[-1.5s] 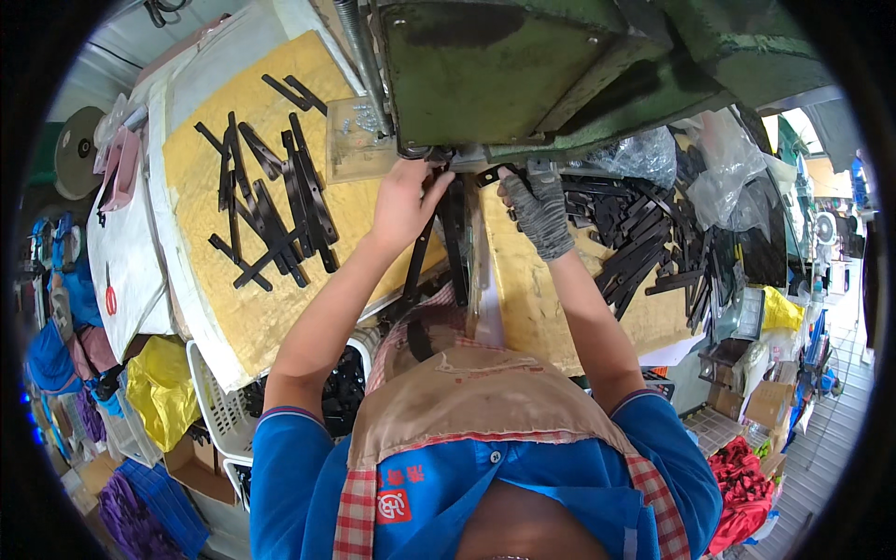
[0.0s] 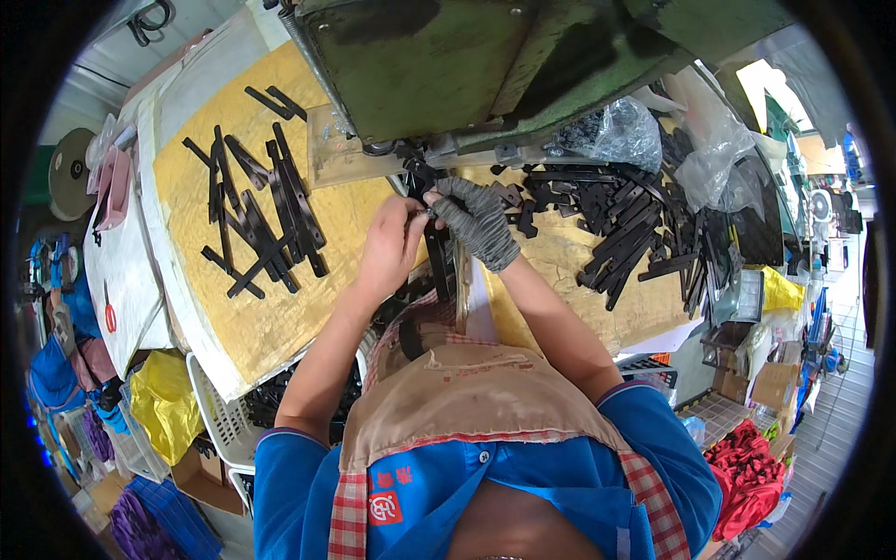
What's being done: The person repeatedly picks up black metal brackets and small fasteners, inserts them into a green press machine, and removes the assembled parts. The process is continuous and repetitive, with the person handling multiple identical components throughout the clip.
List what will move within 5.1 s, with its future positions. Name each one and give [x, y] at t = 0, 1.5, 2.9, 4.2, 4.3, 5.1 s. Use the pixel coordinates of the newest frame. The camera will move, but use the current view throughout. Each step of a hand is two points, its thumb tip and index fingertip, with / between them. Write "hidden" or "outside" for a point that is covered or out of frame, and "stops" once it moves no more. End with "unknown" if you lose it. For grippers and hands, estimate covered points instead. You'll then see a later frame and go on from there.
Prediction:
long black metal strip: [433, 245] [404, 240] hidden hidden hidden hidden
long black metal strip: [298, 186] [298, 186] [348, 181] [430, 225] [436, 224] [438, 233]
long black metal strip: hidden hidden [520, 254] [450, 237] [457, 236] [457, 227]
left hand: [420, 216]/[416, 210] [423, 232]/[434, 253] [380, 180]/[377, 210] [392, 143]/[387, 141] [403, 126]/[396, 122] [397, 154]/[395, 152]
right hand: [430, 199]/[429, 194] [454, 165]/[447, 157] [513, 226]/[514, 225] [428, 194]/[428, 174] [430, 193]/[429, 175] [434, 199]/[432, 208]

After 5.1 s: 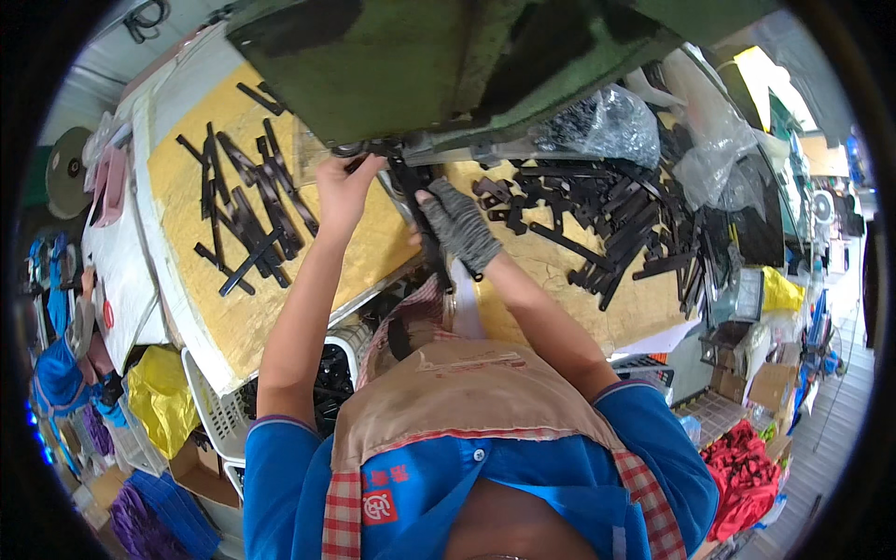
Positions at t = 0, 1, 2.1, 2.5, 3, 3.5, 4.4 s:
small black angled bracket: [483, 188] [505, 177] [401, 156] [398, 155] hidden hidden hidden
long black metal strip: hidden [291, 202] [291, 202] [291, 202] [290, 203] [384, 232] [401, 233]
long black metal strip: [567, 245] [567, 245] [567, 245] [563, 240] [559, 237] [494, 222] [426, 233]
left hand: [380, 151]/[378, 149] [358, 236]/[365, 229] [419, 213]/[423, 216] [428, 215]/[443, 235] [308, 242]/[307, 220] [384, 208]/[379, 209] [393, 100]/[390, 95]
right hand: [419, 196]/[417, 205] [494, 189]/[500, 172] [450, 123]/[431, 136] [516, 185]/[503, 179] [580, 253]/[584, 236] [503, 240]/[506, 242] [503, 204]/[502, 184]

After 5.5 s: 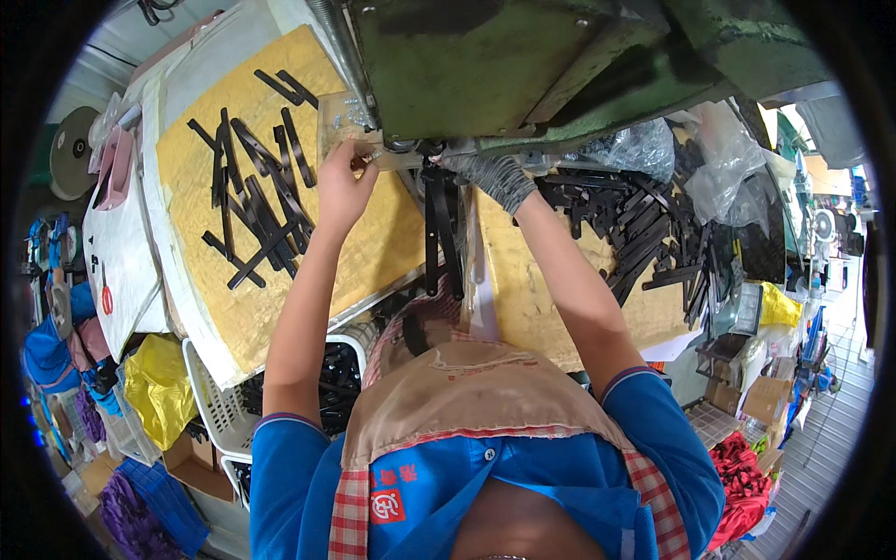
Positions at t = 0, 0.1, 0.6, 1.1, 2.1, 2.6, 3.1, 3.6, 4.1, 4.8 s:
long black metal strip: [431, 234] [431, 234] [431, 234] [418, 249] hidden hidden hidden hidden hidden hidden
small black angled bracket: [437, 162] [436, 162] [431, 156] [419, 155] hidden hidden hidden hidden hidden hidden
long black metal strip: [262, 253] [262, 253] [262, 253] [262, 253] [283, 276] [338, 252] [420, 246] [422, 236] stops
long black metal strip: hidden hidden hidden hidden hidden [571, 246] [484, 243] [461, 238] [453, 240] [453, 240]
small black angled bracket: hidden hidden hidden hidden hidden hidden hidden hidden [551, 213] [504, 186]
left hand: [379, 166]/[372, 152] [387, 167]/[382, 155] [426, 204]/[423, 203] [432, 238]/[449, 247] [266, 279]/[260, 279] [326, 219]/[318, 217] [426, 196]/[416, 194] [394, 115]/[390, 105] [393, 131]/[397, 117] [420, 161]/[407, 151]
right hand: [432, 152]/[436, 151] [440, 150]/[437, 152] [478, 133]/[466, 134] [537, 210]/[528, 192] [581, 262]/[577, 250] [552, 225]/[554, 212] [441, 175]/[443, 166] [439, 185]/[451, 170] [550, 222]/[551, 205] [513, 192]/[516, 188]

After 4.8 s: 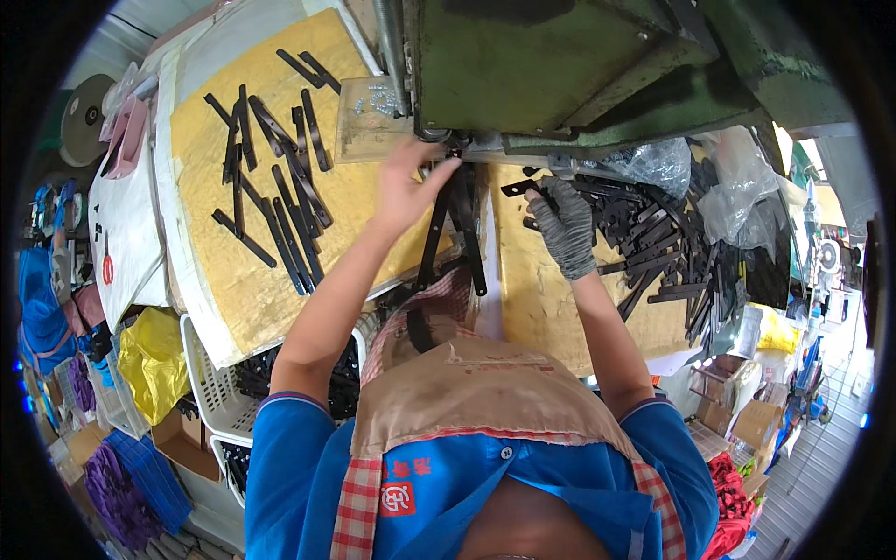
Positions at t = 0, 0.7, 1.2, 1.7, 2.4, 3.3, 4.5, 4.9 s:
small black angled bracket: [521, 186] [457, 158] [450, 158] [450, 158] [449, 148] hidden hidden hidden
long black metal strip: [304, 241] [304, 241] [304, 241] [304, 241] [304, 241] [308, 278] [446, 228] [427, 224]
long black metal strip: [592, 279] [592, 279] [592, 279] [592, 279] [592, 279] [587, 257] [564, 242] [477, 232]
left hand: [439, 154]/[427, 143] [433, 190]/[425, 173] [398, 178]/[405, 204] [443, 179]/[440, 175] [453, 225]/[458, 233] [325, 311]/[324, 293] [450, 175]/[441, 180] [424, 104]/[427, 96]
right hand: [529, 194]/[532, 190] [468, 157]/[469, 155] [454, 204]/[457, 181] [456, 187]/[464, 160] [487, 145]/[482, 144] [587, 266]/[597, 260] [555, 230]/[559, 224] [460, 208]/[463, 208]

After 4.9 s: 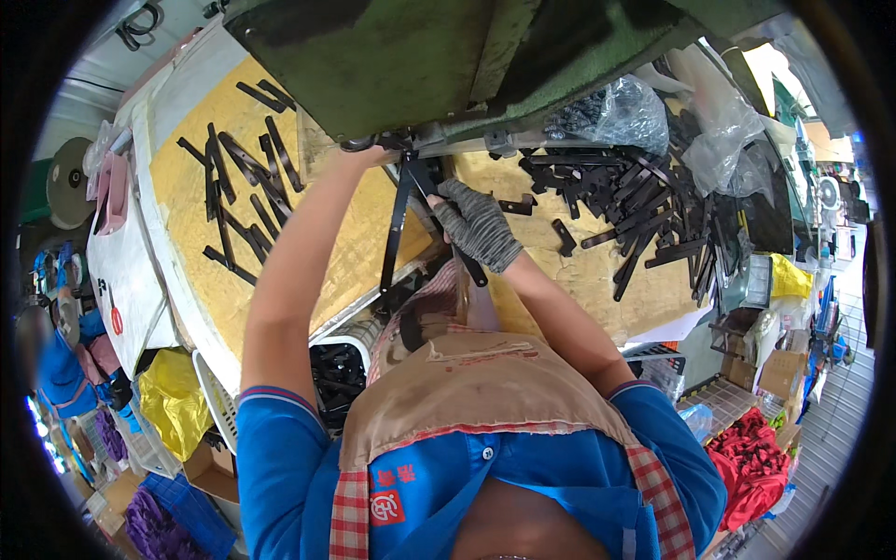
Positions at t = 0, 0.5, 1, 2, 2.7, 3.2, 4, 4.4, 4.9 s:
long black metal strip: [396, 227] [396, 227] [396, 227] [396, 227] [435, 225] [377, 260] hidden hidden hidden
long black metal strip: [448, 224] [445, 225] [445, 225] [445, 225] [445, 224] [396, 238] hidden hidden hidden
small black angled bracket: [563, 237] [566, 234] [517, 207] [414, 152] [408, 147] [307, 190] hidden hidden hidden
long black metal strip: [278, 262] [278, 262] [278, 262] [278, 262] [278, 262] [278, 262] [350, 230] [411, 223] [406, 229]
long black metal strip: hidden hidden hidden hidden hidden hidden [600, 237] [582, 231] [452, 229]
left hand: [383, 107]/[385, 99] [383, 100]/[383, 90] [412, 162]/[401, 155] [365, 152]/[383, 152] [431, 216]/[442, 222] [394, 242]/[412, 246] [368, 210]/[356, 204] [413, 178]/[406, 180] [404, 99]/[404, 88]
right hand: [431, 204]/[436, 202] [561, 245]/[575, 238] [516, 219]/[531, 212] [424, 132]/[422, 138] [468, 119]/[449, 132] [588, 239]/[580, 210] [590, 246]/[584, 226] [571, 239]/[565, 225] [422, 180]/[422, 174]

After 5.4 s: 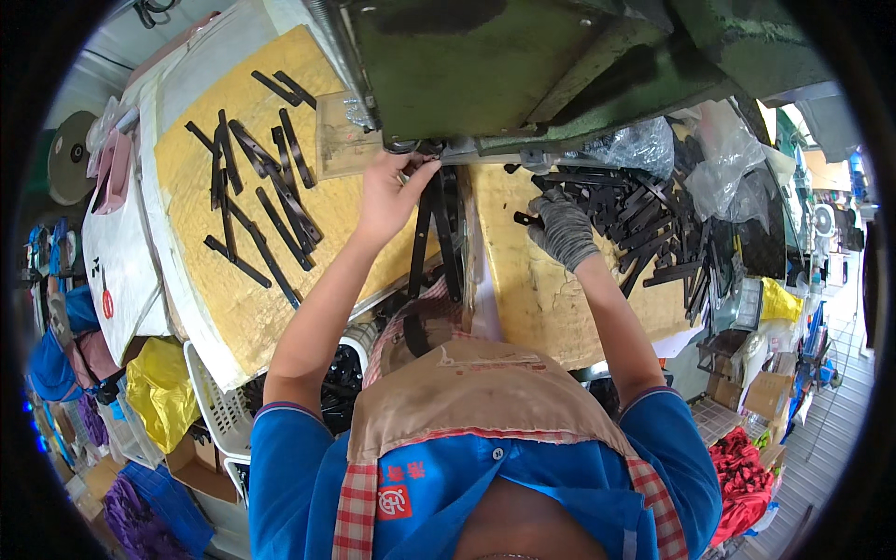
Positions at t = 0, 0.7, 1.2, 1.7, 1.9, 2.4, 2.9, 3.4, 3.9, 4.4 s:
small black angled bracket: [529, 218] [431, 153] [431, 153] [431, 153] [431, 153] [433, 150] [426, 148] hidden hidden hidden
long black metal strip: [276, 266] [276, 266] [276, 266] [276, 266] [276, 266] [276, 266] [276, 266] [275, 268] [376, 249] [422, 230]
long black metal strip: hidden hidden hidden hidden hidden hidden hidden hidden [586, 220] [467, 230]
left hand: [431, 168]/[427, 159] [372, 140]/[367, 130] [367, 160]/[366, 146] [410, 198]/[420, 218] [369, 189]/[378, 211] [439, 233]/[454, 249] [434, 230]/[452, 241] [286, 298]/[290, 280] [387, 234]/[373, 227] [415, 173]/[413, 182]
right hand: [533, 229]/[534, 207] [457, 147]/[456, 155] [448, 144]/[455, 132] [442, 224]/[445, 203] [445, 176]/[450, 161] [454, 160]/[451, 167] [568, 200]/[564, 174] [577, 194]/[584, 164] [570, 217]/[571, 205] [456, 208]/[461, 198]

